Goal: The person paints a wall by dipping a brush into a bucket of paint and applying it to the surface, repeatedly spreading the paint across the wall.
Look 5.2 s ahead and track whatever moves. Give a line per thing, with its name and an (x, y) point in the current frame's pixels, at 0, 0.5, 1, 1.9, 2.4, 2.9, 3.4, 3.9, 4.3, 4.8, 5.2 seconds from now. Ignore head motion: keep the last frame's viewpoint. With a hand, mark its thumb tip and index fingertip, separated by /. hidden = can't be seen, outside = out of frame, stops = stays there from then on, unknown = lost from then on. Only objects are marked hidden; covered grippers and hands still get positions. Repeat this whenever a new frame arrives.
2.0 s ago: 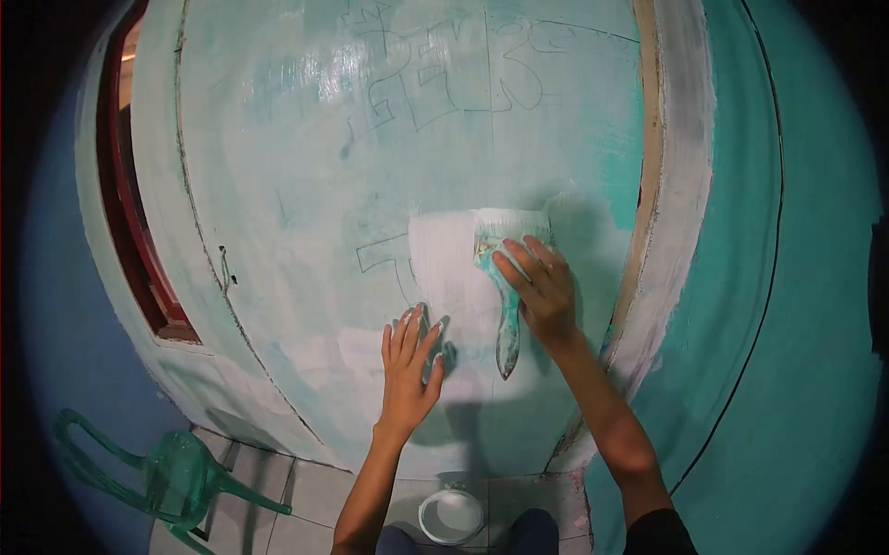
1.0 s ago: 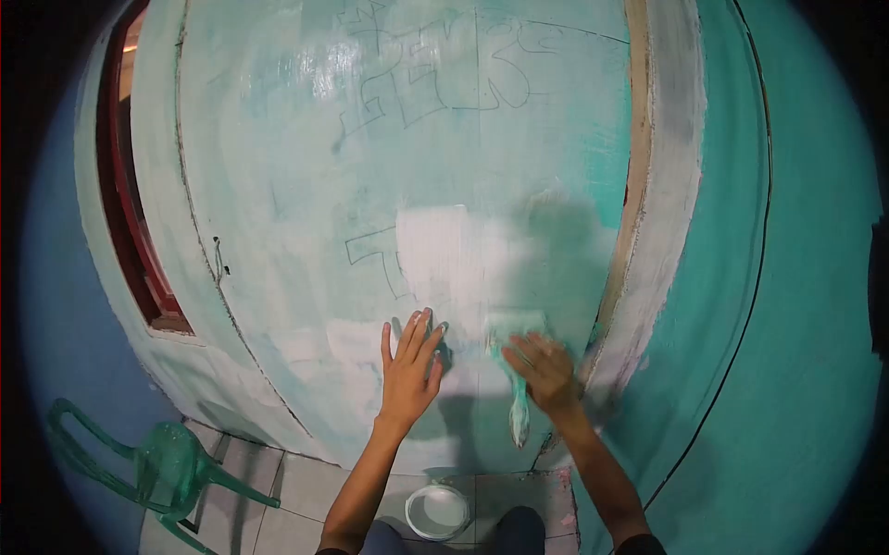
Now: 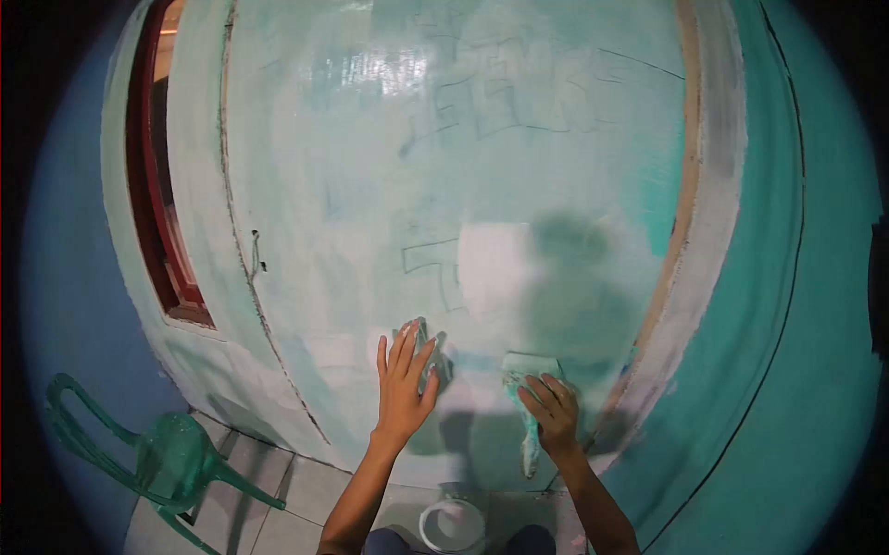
wide teal paintbrush: (531, 398) (427, 329) (431, 312) (440, 384) (448, 380) (446, 356) (442, 308) (434, 274) (452, 386) (470, 390) (503, 280)
left hand: (431, 366)/(434, 337) (369, 338)/(367, 308) (373, 342)/(372, 309) (402, 387)/(408, 363) (423, 391)/(413, 383) (408, 381)/(405, 368) (374, 351)/(369, 321) (378, 354)/(376, 326) (382, 359)/(382, 333) (407, 371)/(410, 342) (430, 362)/(434, 334)
right hand: (536, 389)/(518, 379) (429, 332)/(412, 315) (436, 323)/(416, 305) (444, 390)/(431, 379) (440, 399)/(450, 376) (438, 366)/(444, 342) (438, 323)/(420, 307) (428, 295)/(409, 276) (448, 392)/(429, 382) (465, 393)/(449, 384) (491, 299)/(476, 282)

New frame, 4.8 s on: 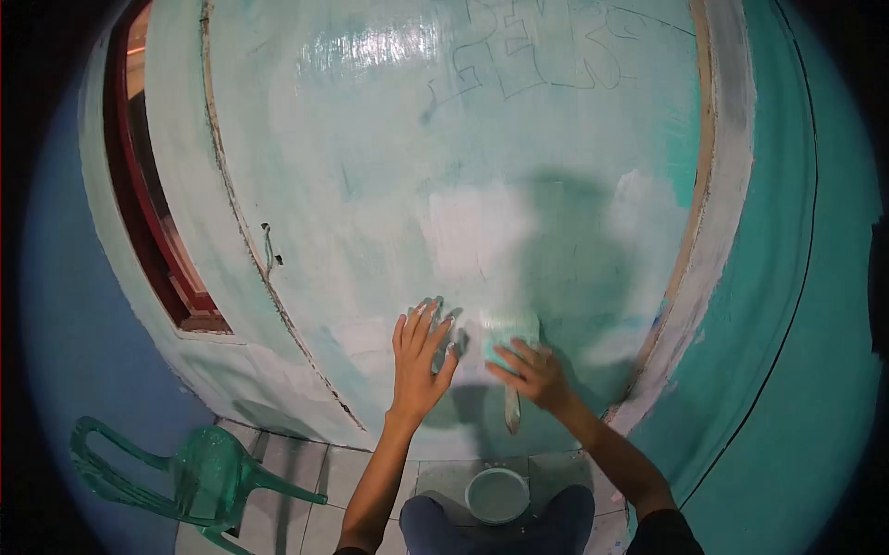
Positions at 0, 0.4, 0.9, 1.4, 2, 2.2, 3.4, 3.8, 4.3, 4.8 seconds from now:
wide teal paintbrush: (511, 358) (543, 242) (568, 299) (566, 366) (581, 370) (563, 307) (462, 317) (457, 367) (431, 328) (415, 268)
left hand: (448, 347)/(448, 316) (470, 335)/(472, 305) (492, 334)/(496, 304) (512, 337)/(519, 311) (492, 342)/(497, 318) (477, 341)/(479, 315) (398, 325)/(403, 285) (380, 331)/(383, 292) (363, 341)/(365, 307) (368, 345)/(369, 312)
right hand: (507, 361)/(490, 354) (532, 263)/(517, 246) (559, 316)/(548, 305) (558, 367)/(549, 360) (569, 366)/(563, 360) (553, 320)/(543, 306) (457, 328)/(434, 318) (457, 370)/(435, 362) (434, 331)/(412, 317) (413, 288)/(390, 271)

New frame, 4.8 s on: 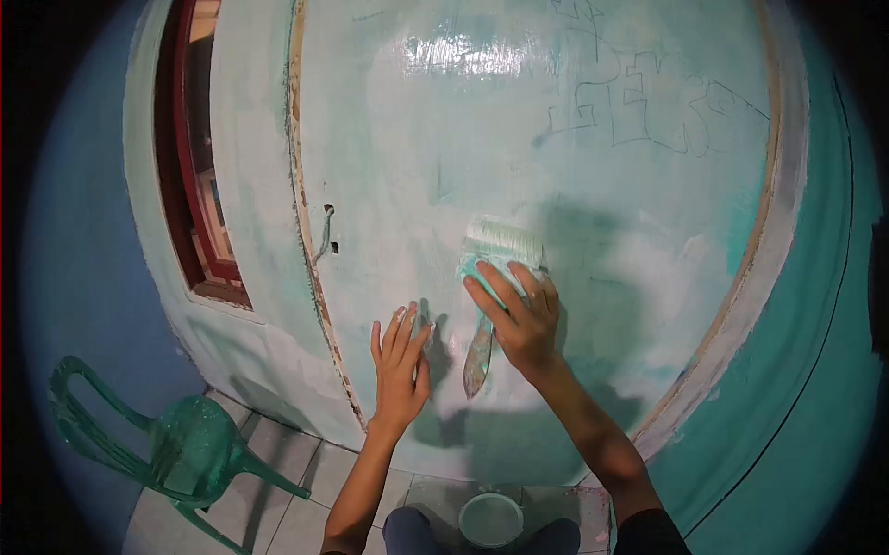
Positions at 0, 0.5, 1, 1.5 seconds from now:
wide teal paintbrush: (495, 289) (501, 347) (482, 417) (483, 405)
left hand: (417, 356)/(429, 323) (420, 352)/(434, 318) (423, 371)/(436, 338) (430, 375)/(442, 346)
right hand: (486, 308)/(470, 287) (496, 356)/(478, 340) (483, 413)/(466, 401) (487, 403)/(471, 390)

